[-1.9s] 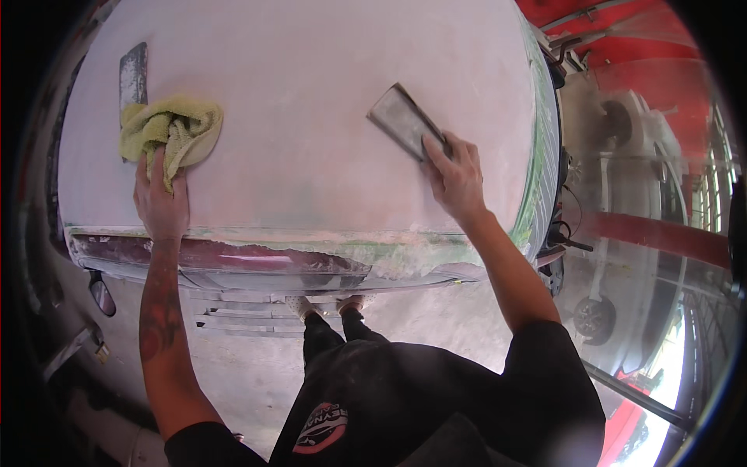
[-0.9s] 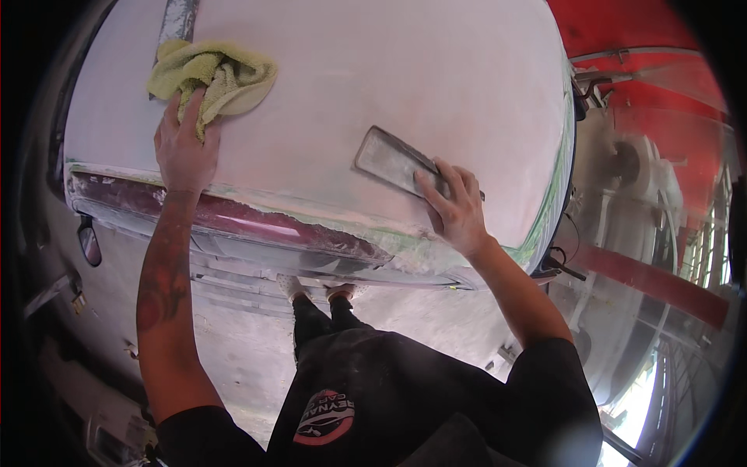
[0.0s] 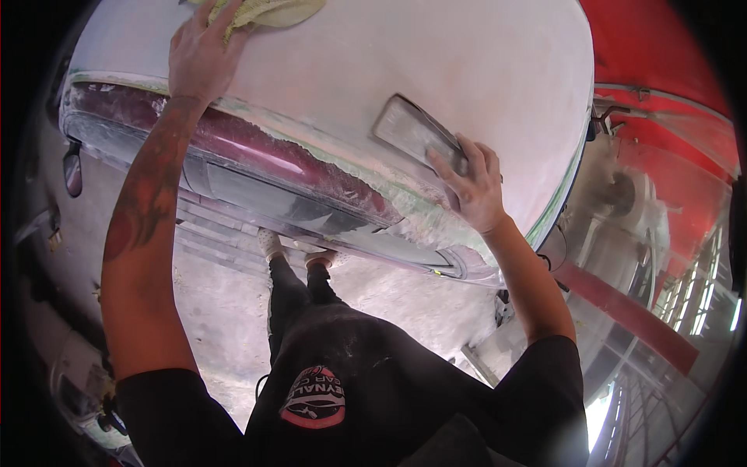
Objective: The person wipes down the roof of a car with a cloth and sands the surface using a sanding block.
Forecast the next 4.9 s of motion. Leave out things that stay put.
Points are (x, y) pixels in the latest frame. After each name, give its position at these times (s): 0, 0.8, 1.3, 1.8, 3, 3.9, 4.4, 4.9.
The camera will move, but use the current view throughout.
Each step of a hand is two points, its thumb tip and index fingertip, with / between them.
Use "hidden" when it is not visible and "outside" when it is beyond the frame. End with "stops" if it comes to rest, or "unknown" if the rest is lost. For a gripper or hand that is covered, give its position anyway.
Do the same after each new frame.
grey sanding block: (423, 138) (346, 92) (319, 45) (287, 62) (316, 91) (324, 94) (297, 70) (407, 12)
left hand: (241, 32)/outside (246, 23)/outside (245, 15)/outside (212, 1)/outside (212, 1)/outside (213, 0)/outside outside (233, 5)/outside
right hand: (449, 171)/(429, 149) (380, 146)/(351, 119) (363, 95)/(327, 74) (330, 108)/(295, 87) (346, 127)/(308, 104) (346, 128)/(307, 99) (339, 107)/(299, 79) (418, 55)/(409, 23)

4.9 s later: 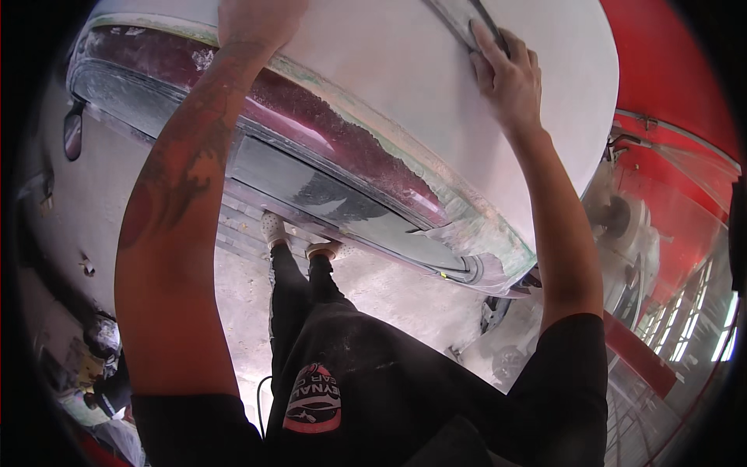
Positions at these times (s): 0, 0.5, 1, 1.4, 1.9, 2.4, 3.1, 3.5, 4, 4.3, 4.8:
grey sanding block: (473, 21) (516, 30) (574, 95) (547, 110) (566, 104) (569, 102) (589, 60) (587, 59) (555, 42) (489, 79) (504, 45)
left hand: outside outside outside outside outside outside outside outside outside (267, 3)/outside outside
right hand: (474, 65)/(473, 33) (513, 74)/(520, 50) (552, 121)/(565, 107) (543, 143)/(557, 127) (559, 132)/(573, 118) (562, 126)/(574, 114) (585, 81)/(591, 73) (579, 85)/(585, 73) (550, 78)/(559, 59) (498, 119)/(506, 89) (512, 76)/(516, 54)

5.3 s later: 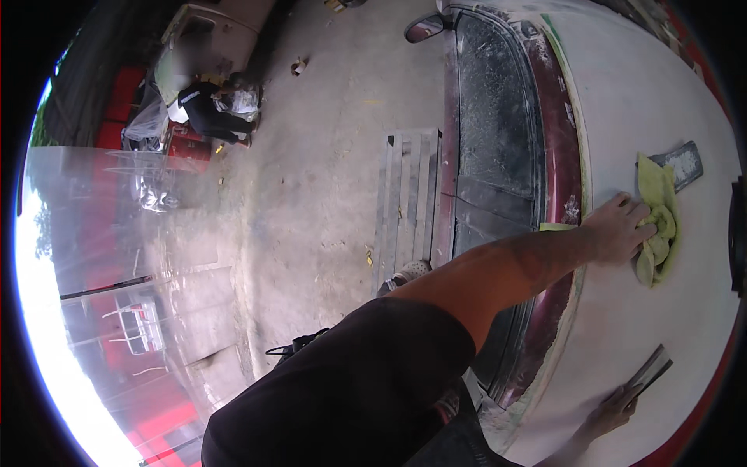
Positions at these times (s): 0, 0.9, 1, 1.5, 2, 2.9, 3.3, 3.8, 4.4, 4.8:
grey sanding block: (644, 375) (678, 367) (648, 369) (648, 373) (645, 381) (671, 381) (657, 388) (656, 361) (689, 343) (697, 323)
left hand: (638, 248)/(650, 230) (641, 256)/(653, 236) (638, 253)/(650, 233) (638, 253)/(650, 233) (638, 254)/(651, 233) (639, 252)/(652, 232) (635, 252)/(650, 230) (621, 232)/(642, 215) (622, 232)/(646, 221) (617, 219)/(651, 207)
right hand: (624, 389)/(643, 382) (658, 381)/(668, 377) (629, 386)/(644, 381) (630, 391)/(645, 384) (628, 394)/(642, 390) (653, 390)/(661, 388) (634, 397)/(648, 395) (633, 384)/(648, 375) (666, 360)/(679, 354) (670, 344)/(685, 332)

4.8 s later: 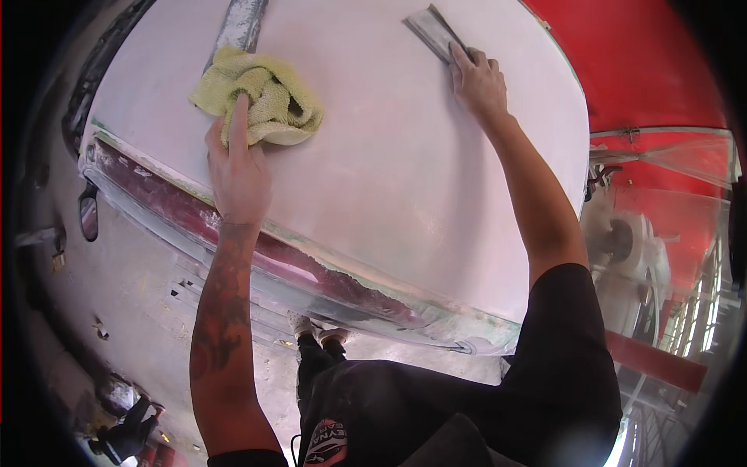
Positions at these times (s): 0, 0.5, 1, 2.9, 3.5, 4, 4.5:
grey sanding block: (439, 37) (388, 50) (421, 68) (514, 221) (479, 268) (512, 195) (515, 132)
left hand: (245, 148)/(239, 99) (241, 142)/(222, 97) (246, 134)/(230, 93) unknown
right hand: (445, 83)/(441, 58) (398, 97)/(393, 70) (419, 108)/(420, 80) (506, 230)/(519, 212) (485, 283)/(493, 270) (511, 225)/(517, 208) (522, 162)/(525, 142)

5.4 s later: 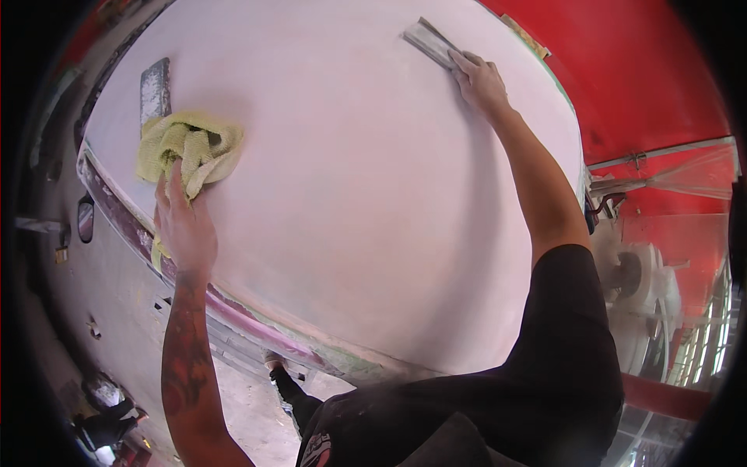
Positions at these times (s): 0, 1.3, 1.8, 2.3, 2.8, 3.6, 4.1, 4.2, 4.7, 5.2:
grey sanding block: (437, 47) (344, 106) (343, 89) (371, 86) (437, 74) (469, 157) (460, 184) (465, 95) (417, 93) (372, 123)
left hand: (196, 194)/(176, 160) (200, 206)/(177, 168) (200, 207)/(177, 168) (197, 202)/(177, 165) (194, 196)/(175, 160) (182, 204)/(165, 168) unknown
right hand: (458, 71)/(451, 52) (385, 132)/(361, 110) (385, 118)/(363, 93) (410, 117)/(392, 92) (459, 105)/(455, 84) (491, 193)/(486, 168) (485, 216)/(476, 190) (491, 128)/(483, 104) (447, 124)/(435, 98) (413, 153)/(390, 126)

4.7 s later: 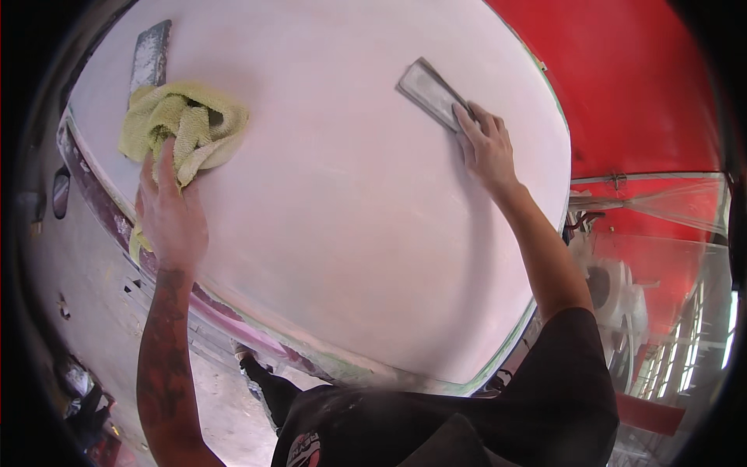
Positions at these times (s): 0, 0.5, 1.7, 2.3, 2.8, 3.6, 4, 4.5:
grey sanding block: (437, 98) (389, 122) (310, 162) (202, 181) (224, 216) (190, 145) (210, 141) (197, 172)
left hand: (183, 180)/(167, 139) (186, 189)/(167, 145) (184, 137)/(180, 103) (164, 117)/(160, 94) (142, 137)/(132, 109) (137, 135)/(130, 116) (128, 153)/(107, 130) (138, 146)/(131, 125)
right hand: (461, 134)/(455, 107) (425, 158)/(409, 129) (339, 206)/(322, 172) (243, 222)/(212, 198) (264, 257)/(230, 232) (238, 197)/(205, 173) (256, 191)/(221, 165) (244, 220)/(209, 195)

